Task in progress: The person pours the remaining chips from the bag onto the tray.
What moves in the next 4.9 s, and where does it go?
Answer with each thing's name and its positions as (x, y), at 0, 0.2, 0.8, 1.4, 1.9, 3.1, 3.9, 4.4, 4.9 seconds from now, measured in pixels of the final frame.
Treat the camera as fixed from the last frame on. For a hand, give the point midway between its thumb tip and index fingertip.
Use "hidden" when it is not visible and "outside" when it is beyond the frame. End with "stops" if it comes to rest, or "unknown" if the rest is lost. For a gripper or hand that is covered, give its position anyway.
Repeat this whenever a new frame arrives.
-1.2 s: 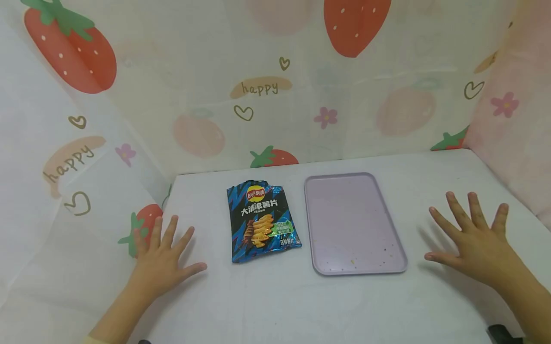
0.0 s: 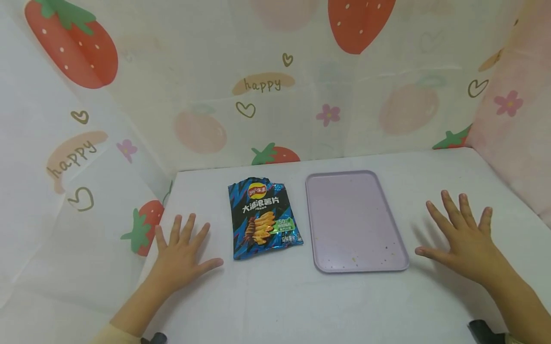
blue Lay's chip bag: (263, 217) (263, 217) (263, 217) (263, 217) (263, 217) (263, 216) (264, 213) (264, 210) (266, 204)
left hand: (216, 237) (219, 238) (226, 235) (232, 231) (238, 228) (243, 223) (243, 225) (242, 222) (243, 214)
right hand: (409, 223) (408, 223) (405, 222) (398, 224) (393, 228) (387, 241) (384, 244) unknown

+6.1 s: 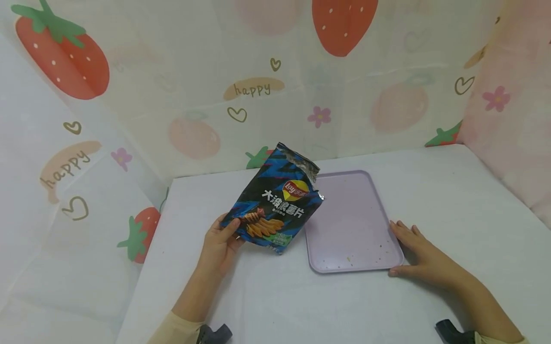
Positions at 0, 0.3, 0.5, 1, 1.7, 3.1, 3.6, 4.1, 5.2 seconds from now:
blue Lay's chip bag: (276, 201) (278, 202) (281, 202) (297, 201) (306, 192) (306, 185) (305, 172) (315, 189) (310, 174)
left hand: (237, 213) (235, 209) (238, 206) (252, 194) (262, 172) (264, 163) (264, 157) (274, 166) (268, 159)

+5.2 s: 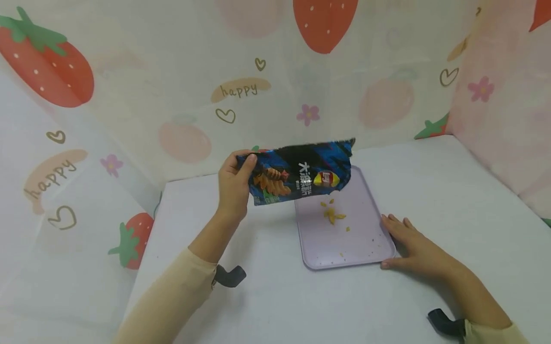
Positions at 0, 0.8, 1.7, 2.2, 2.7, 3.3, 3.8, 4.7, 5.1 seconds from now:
blue Lay's chip bag: (299, 172) (306, 185) (299, 183) (296, 182) (297, 170) (295, 174) (294, 184) (297, 180) (294, 176)

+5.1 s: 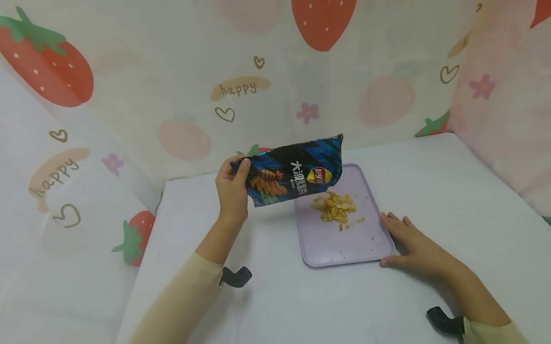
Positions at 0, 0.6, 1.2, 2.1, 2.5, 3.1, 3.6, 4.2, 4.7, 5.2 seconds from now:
left hand: (252, 161) (253, 161) (248, 158) (254, 158) (255, 155) (254, 156) (255, 156) (253, 155) (251, 153) (257, 146)

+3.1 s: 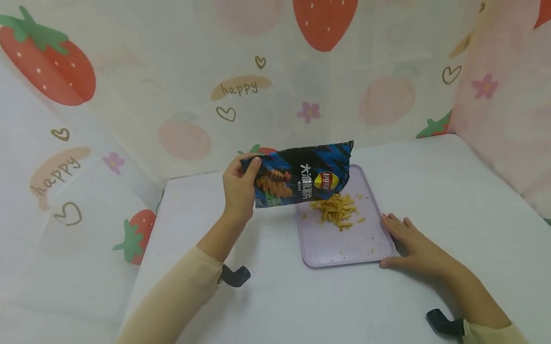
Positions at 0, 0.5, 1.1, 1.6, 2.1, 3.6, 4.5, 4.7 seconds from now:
blue Lay's chip bag: (300, 175) (301, 175) (297, 175) (295, 172) (297, 167) (309, 162) (302, 145) (302, 146)
left hand: (255, 156) (255, 156) (253, 155) (252, 152) (258, 146) (279, 135) (265, 116) (262, 117)

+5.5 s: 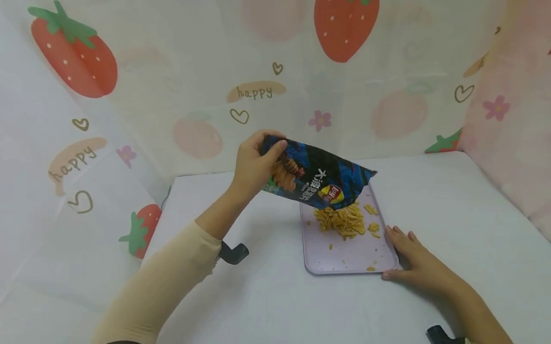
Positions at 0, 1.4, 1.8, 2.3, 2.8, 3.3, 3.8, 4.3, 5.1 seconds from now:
blue Lay's chip bag: (316, 175) (294, 166) (290, 170) (280, 179) (270, 191) (266, 193) (255, 196) (254, 200) (257, 205)
left hand: (283, 144) (245, 148) (239, 158) (231, 172) (224, 188) (222, 192) (215, 196) (215, 200) (220, 203)

